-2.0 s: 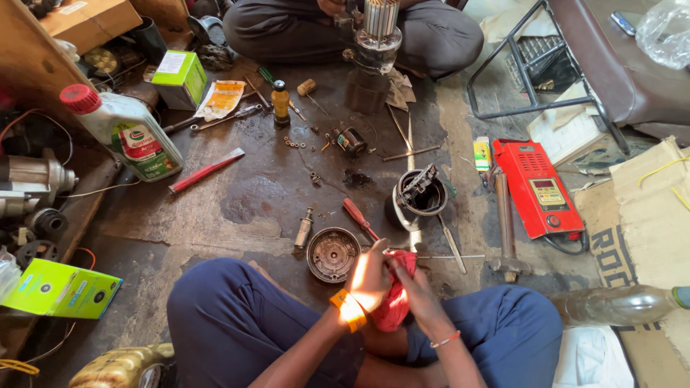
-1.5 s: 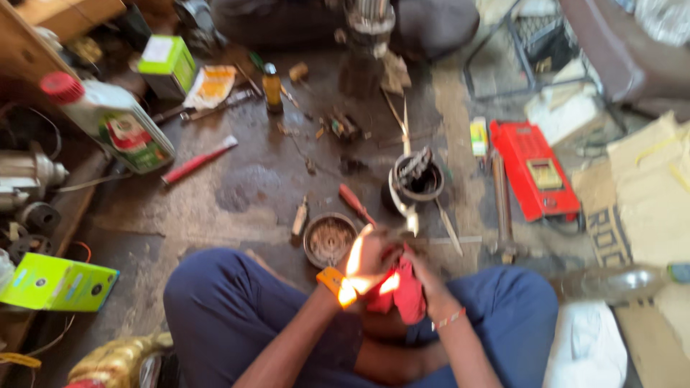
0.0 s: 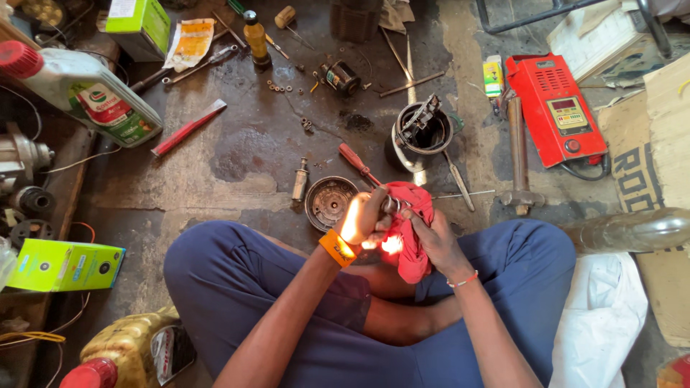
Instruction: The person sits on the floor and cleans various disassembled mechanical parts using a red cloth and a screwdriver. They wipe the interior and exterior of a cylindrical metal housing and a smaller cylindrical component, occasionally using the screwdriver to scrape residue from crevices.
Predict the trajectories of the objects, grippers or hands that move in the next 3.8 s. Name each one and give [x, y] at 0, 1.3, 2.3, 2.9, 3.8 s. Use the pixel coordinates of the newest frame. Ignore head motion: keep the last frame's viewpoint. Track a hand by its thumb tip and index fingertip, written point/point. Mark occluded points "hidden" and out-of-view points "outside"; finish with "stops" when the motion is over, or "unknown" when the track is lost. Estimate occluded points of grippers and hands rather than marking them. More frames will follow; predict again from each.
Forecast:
small metal coil spring: [391, 205] hidden [411, 209] [378, 185] hidden
left hand: [387, 184]/[390, 213] [383, 189]/[384, 188] [407, 224]/[404, 185] [376, 177]/[376, 178] [395, 197]/[388, 207]
right hand: [410, 211]/[403, 216] [403, 208]/[401, 205] [411, 214]/[407, 201] [413, 215]/[412, 197] [400, 209]/[403, 195]

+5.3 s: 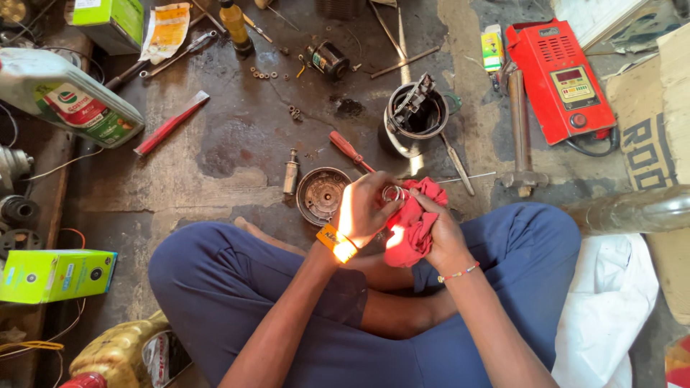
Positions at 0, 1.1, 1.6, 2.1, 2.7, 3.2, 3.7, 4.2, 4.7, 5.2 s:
red cloth: [413, 223] [416, 221] [421, 216] [427, 211] [441, 204] [409, 220] [412, 213] [415, 205] [422, 210] [414, 212]
small metal coil spring: [394, 194] [391, 196] [395, 185] [383, 188] hidden hidden hidden [288, 132] stops
round metal end cover: [325, 196] [325, 196] [325, 196] [325, 196] [325, 196] [325, 196] [325, 196] [327, 192] [350, 195] [379, 198]
left hand: [399, 197]/[395, 183] [405, 197]/[390, 183] [396, 196]/[393, 186] [373, 174]/[374, 190] [385, 184]/[386, 185] [397, 210]/[398, 187] [347, 169]/[344, 155] [355, 208]/[333, 166] [337, 174]/[333, 169] [365, 156]/[382, 157]
right hand: [417, 192]/[409, 184] [411, 195]/[407, 184] [417, 194]/[414, 181] [420, 196]/[421, 177] [447, 182]/[449, 172] [399, 197]/[395, 197] [413, 189]/[412, 182] [416, 182]/[414, 175] [447, 168]/[427, 170] [420, 204]/[416, 189]

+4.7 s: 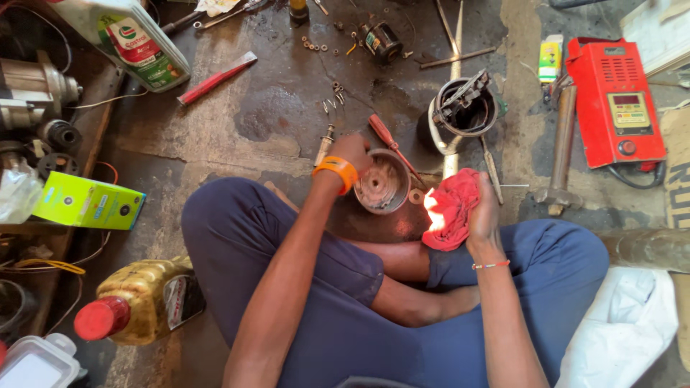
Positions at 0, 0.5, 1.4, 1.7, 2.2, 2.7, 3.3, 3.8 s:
red cloth: [452, 209] [452, 206] [589, 301] [469, 262] [427, 215] [457, 183] [419, 139] [408, 196]
round metal end cover: [381, 181] [411, 181] [203, 212] [258, 208] [279, 187] [260, 185] [254, 177] [283, 175]
left hand: [371, 159]/[367, 153] [415, 142]/[430, 147] [356, 102]/[410, 114] [370, 109]/[429, 120] [381, 104]/[428, 99] [367, 94]/[426, 104] [360, 94]/[416, 109] [385, 105]/[429, 129]
right hand: [487, 172]/[465, 171] [461, 200]/[458, 185] [608, 271]/[651, 210] [467, 260]/[478, 197] [426, 224]/[432, 185] [455, 178]/[462, 159] [436, 168]/[424, 153] [408, 184]/[418, 153]

